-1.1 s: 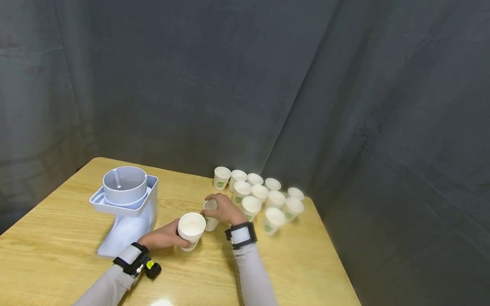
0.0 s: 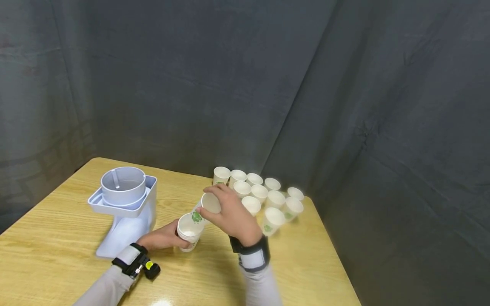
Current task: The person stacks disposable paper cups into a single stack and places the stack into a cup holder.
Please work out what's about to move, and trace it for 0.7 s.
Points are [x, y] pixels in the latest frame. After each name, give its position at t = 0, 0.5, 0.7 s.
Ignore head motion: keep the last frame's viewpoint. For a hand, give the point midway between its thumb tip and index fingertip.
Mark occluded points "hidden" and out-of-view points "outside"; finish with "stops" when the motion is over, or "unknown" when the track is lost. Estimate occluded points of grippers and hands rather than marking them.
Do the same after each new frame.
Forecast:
white paper cup with green logo: [205, 208] [193, 216] [193, 218]
right hand: [202, 202] [189, 212] [188, 215]

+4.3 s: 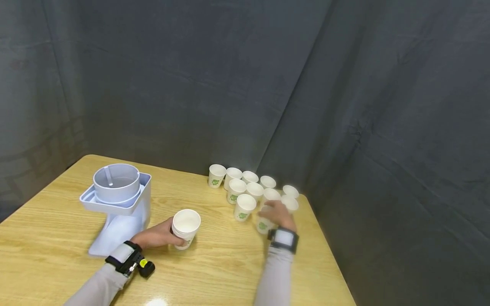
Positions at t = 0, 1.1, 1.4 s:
white paper cup with green logo: [266, 219] [263, 202] [243, 200]
right hand: [265, 210] [267, 192] [253, 189]

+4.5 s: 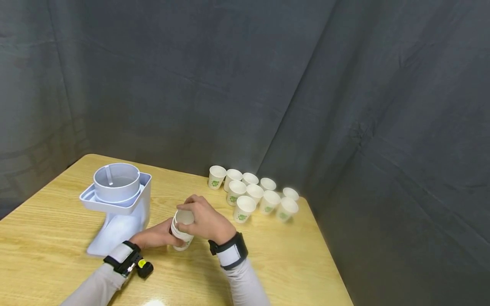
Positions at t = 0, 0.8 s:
right hand: [177, 218] [190, 208]

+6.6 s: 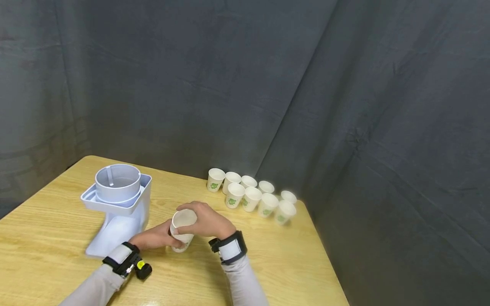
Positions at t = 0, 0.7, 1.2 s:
right hand: [176, 222] [200, 201] [222, 191]

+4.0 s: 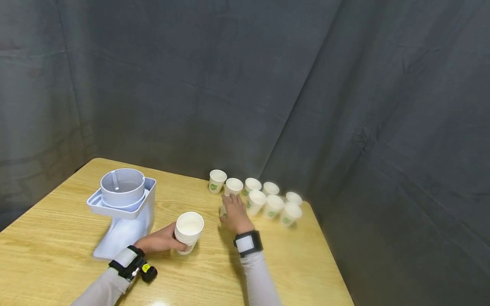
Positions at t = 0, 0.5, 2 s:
right hand: [223, 208] [224, 212] [217, 199]

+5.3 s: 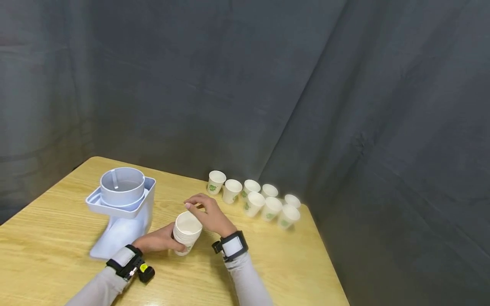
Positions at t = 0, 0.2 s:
right hand: [185, 206] [193, 195]

